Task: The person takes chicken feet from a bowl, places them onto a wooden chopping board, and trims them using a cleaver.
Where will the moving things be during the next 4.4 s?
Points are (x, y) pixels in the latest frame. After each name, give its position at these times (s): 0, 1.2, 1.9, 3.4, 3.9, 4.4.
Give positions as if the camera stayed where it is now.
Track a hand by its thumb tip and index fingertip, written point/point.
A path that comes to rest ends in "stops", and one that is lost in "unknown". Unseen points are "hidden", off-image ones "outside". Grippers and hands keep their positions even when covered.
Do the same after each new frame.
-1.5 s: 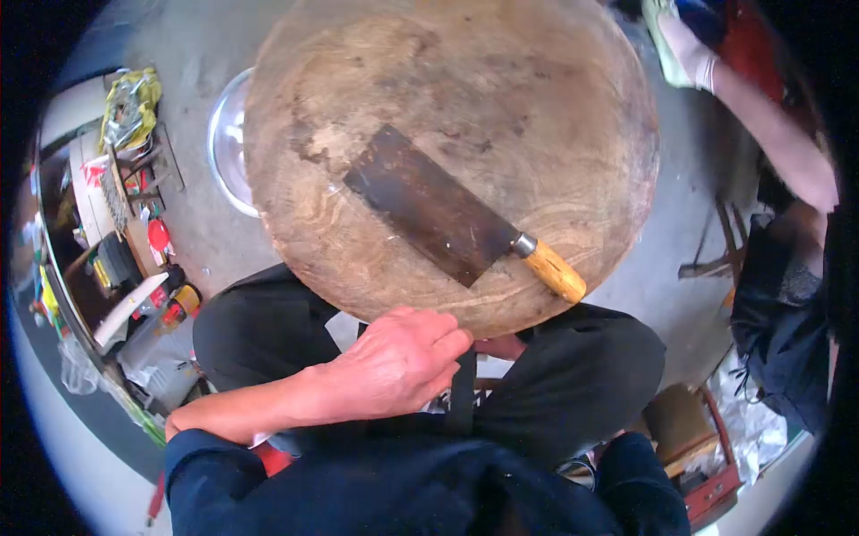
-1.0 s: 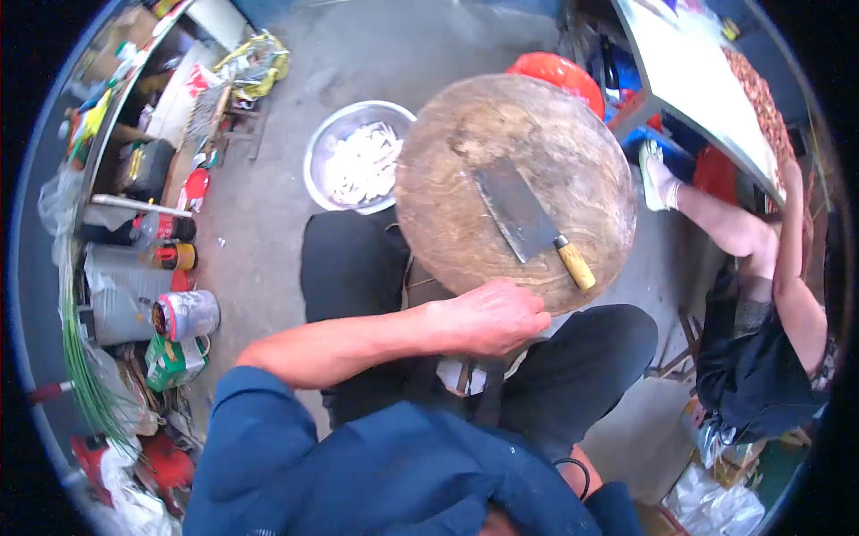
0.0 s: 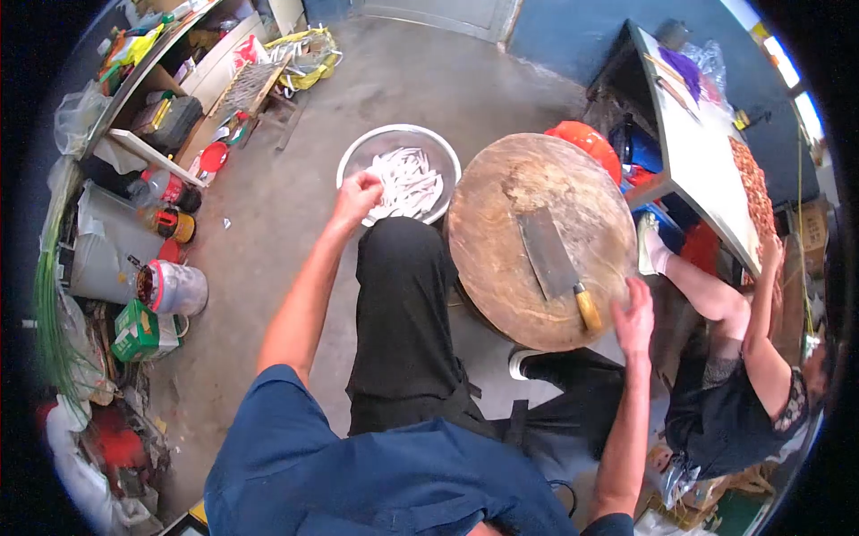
cleaver with wooden handle: (553, 261) (543, 244) (542, 258) (602, 304) (606, 306) (613, 285)
bunch of chicken feet: hidden (418, 185) (482, 118) (541, 216) (534, 210) (534, 210)
white chicken foot: hidden hidden hidden (561, 278) (543, 285) (548, 286)
left hand: (380, 189)/(381, 185) (415, 196)/(418, 178) (477, 135)/(485, 117) (569, 261)/(566, 247) (528, 285)/(526, 277) (538, 279)/(533, 274)
right hand: (618, 303)/(631, 280) (578, 284)/(584, 267) (553, 315)/(553, 310) (584, 334)/(583, 329) (581, 336)/(583, 332) (583, 329)/(591, 318)

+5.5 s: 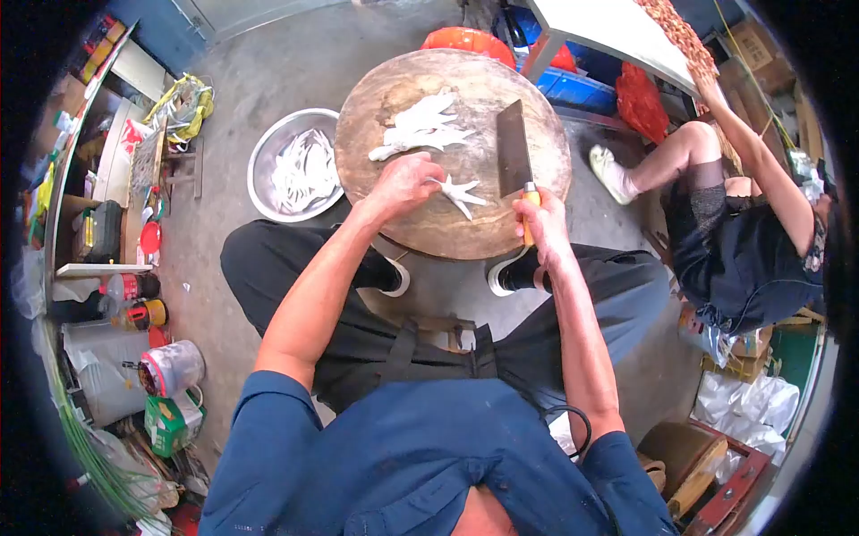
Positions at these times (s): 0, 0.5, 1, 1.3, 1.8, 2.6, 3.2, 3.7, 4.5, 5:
cleaver with wooden handle: (515, 158) (499, 152) (496, 156) (512, 161) (493, 149) (505, 155) (522, 155) (495, 152) (504, 155) (511, 161)
white chicken foot: (454, 192) (462, 190) (462, 189) (464, 192) (474, 189) (474, 190) (461, 174) (465, 190) (464, 190) (406, 92)
left hand: (436, 186)/(441, 182) (449, 185)/(451, 179) (449, 189)/(452, 182) (449, 186)/(453, 180) (461, 175)/(464, 163) (460, 177)/(462, 167) (450, 179)/(446, 174) (452, 183)/(447, 180) (448, 182)/(446, 179) (400, 100)/(397, 101)
right hand: (516, 202)/(520, 198) (499, 196)/(502, 201) (497, 201)/(500, 208) (515, 205)/(518, 210) (497, 195)/(500, 200) (511, 198)/(513, 201) (521, 202)/(521, 203) (497, 195)/(499, 197) (507, 191)/(508, 199) (510, 211)/(509, 214)

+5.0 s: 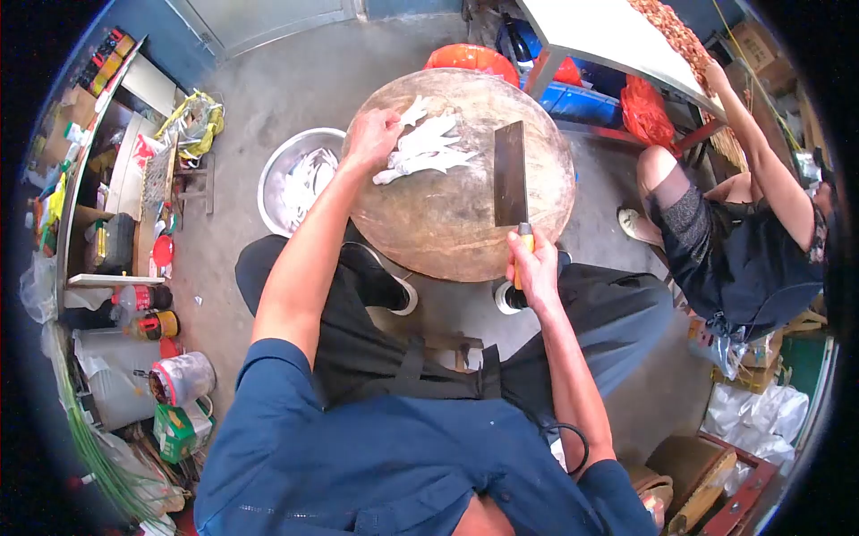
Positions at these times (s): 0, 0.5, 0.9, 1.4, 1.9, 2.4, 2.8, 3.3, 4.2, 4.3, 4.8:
cleaver with wooden handle: (511, 184) (514, 196) (525, 189) (492, 183) (492, 180) (506, 177) (497, 179) (490, 176) stops
white chicken foot: hidden hidden (459, 215) (457, 215) (457, 214) (470, 218) stops
left hand: (402, 123)/(400, 124) (419, 133)/(412, 130) (443, 222)/(442, 218) (443, 216)/(439, 213) (443, 217)/(439, 213) (457, 214)/(461, 213) (452, 208)/(455, 210) (454, 212)/(456, 209) (464, 207)/(464, 203) stops
right hand: (510, 234)/(510, 236) (512, 246)/(512, 249) (518, 240)/(518, 239) (491, 231)/(495, 230) (495, 225)/(498, 229) (508, 227)/(509, 229) (502, 226)/(506, 229) (494, 223)/(500, 228) (494, 219)/(497, 225) (498, 219)/(500, 225) (492, 221)/(502, 216)

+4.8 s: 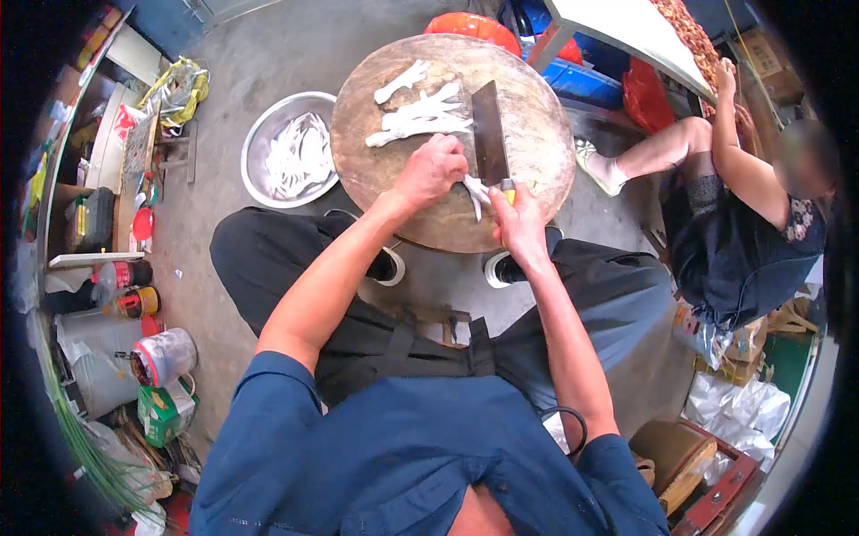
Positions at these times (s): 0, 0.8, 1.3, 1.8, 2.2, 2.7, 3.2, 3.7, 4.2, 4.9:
cleaver with wooden handle: (490, 142) (523, 157) (497, 142) (495, 141) (525, 144) (516, 165) (512, 172) (523, 160) (514, 152) (506, 162)
white chicken foot: (472, 185) (457, 162) (462, 177) (463, 178) (457, 146) (414, 85) stops
white chicken foot: hidden hidden hidden hidden hidden hidden (443, 119) (456, 207) stops
left hand: (460, 176)/(460, 171) (449, 169)/(445, 163) (449, 170)/(449, 166) (448, 173)/(449, 167) (437, 146)/(440, 137) (407, 118)/(398, 113) (425, 132)/(417, 127) (431, 205)/(432, 198) (429, 207)/(433, 201) (431, 201)/(428, 195)
right hand: (492, 190)/(501, 187) (519, 205)/(517, 209) (497, 187)/(500, 194) (493, 182)/(496, 186) (516, 191)/(519, 199) (512, 216)/(512, 223) (509, 220)/(508, 227) (515, 215)/(515, 222) stops

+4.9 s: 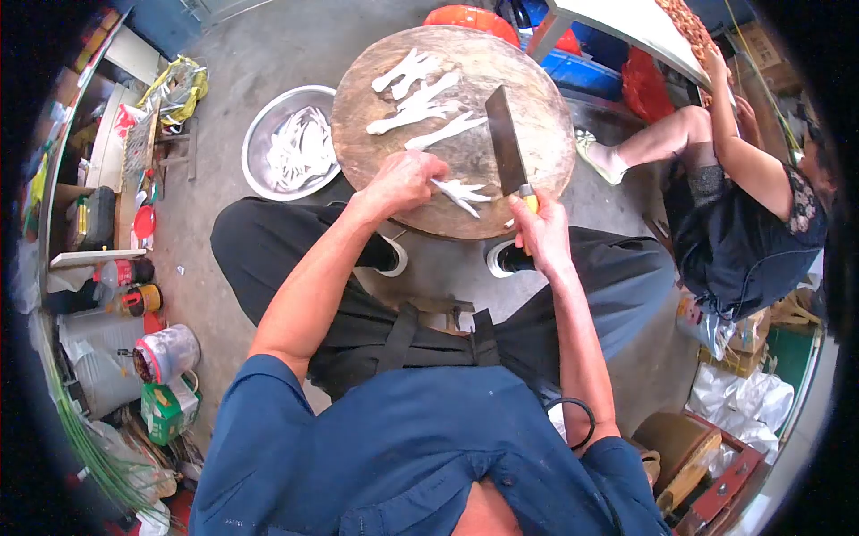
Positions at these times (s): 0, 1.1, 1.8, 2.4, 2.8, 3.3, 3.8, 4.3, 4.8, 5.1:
cleaver with wooden handle: (507, 147) (499, 145) (518, 136) (519, 121) (498, 136) (540, 146) (516, 135) (523, 124) (508, 133) (545, 124)
white chicken foot: (454, 190) (463, 184) (479, 182) (479, 181) (477, 183) (478, 171) (473, 172) (473, 172) (472, 174) (469, 117)
left hand: (432, 188)/(430, 182) (446, 180)/(446, 173) (465, 164)/(467, 162) (465, 165)/(466, 162) (463, 167)/(464, 164) (458, 174)/(461, 170) (455, 168)/(450, 166) (457, 168)/(452, 165) (456, 170)/(452, 164) (449, 118)/(447, 117)
right hand: (512, 198)/(513, 202) (499, 197)/(504, 202) (515, 187)/(515, 192) (510, 178)/(511, 184) (498, 185)/(501, 191) (535, 187)/(533, 195) (514, 189)/(514, 194) (518, 174)/(518, 183) (507, 178)/(510, 182) (540, 174)/(537, 180)

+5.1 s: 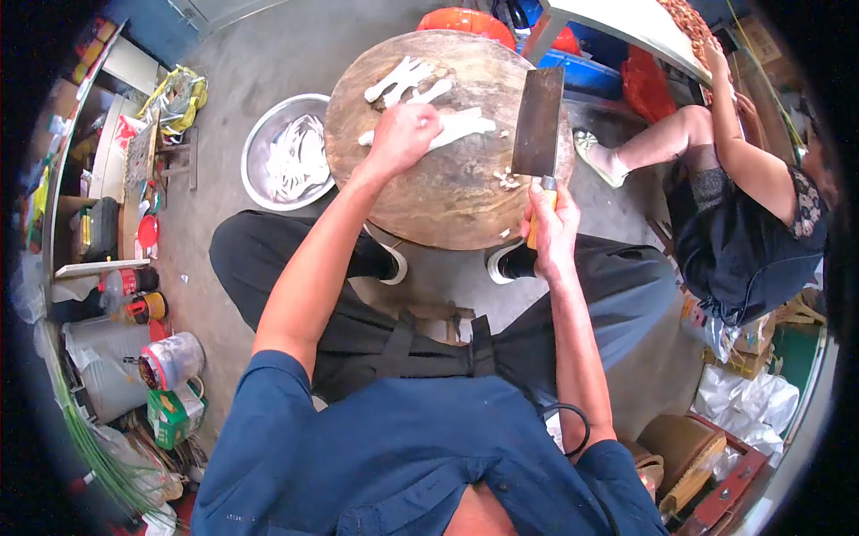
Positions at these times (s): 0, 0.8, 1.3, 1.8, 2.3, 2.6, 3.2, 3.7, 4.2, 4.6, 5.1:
cleaver with wooden handle: (538, 131) (484, 225) (509, 144) (505, 156) (519, 177) (521, 180) (523, 178) (497, 142) (528, 104) (486, 141) (499, 130)
white chicken foot: (459, 126) (430, 94) stops
white chicken foot: (438, 139) (436, 138) (404, 133) (454, 185) (449, 175) (445, 185) (452, 175) (446, 181) (447, 180) (444, 182) (455, 181)
left hand: (440, 128)/(439, 126) (420, 151)/(417, 147) (392, 156)/(384, 150) (428, 189)/(426, 182) (436, 183)/(429, 191) (426, 190)/(422, 179) (440, 183)/(432, 185) (431, 187)/(420, 189) (433, 185)/(419, 185) (427, 185)/(415, 185) (441, 180)/(434, 177)
right hand: (534, 184)/(531, 189) (520, 285)/(527, 272) (554, 190)/(554, 183) (527, 217)/(531, 213) (521, 237)/(527, 234) (514, 241)/(518, 237) (513, 240)/(518, 235) (498, 209)/(505, 200) (508, 185)/(515, 180) (491, 198)/(497, 193) (500, 192)/(507, 189)

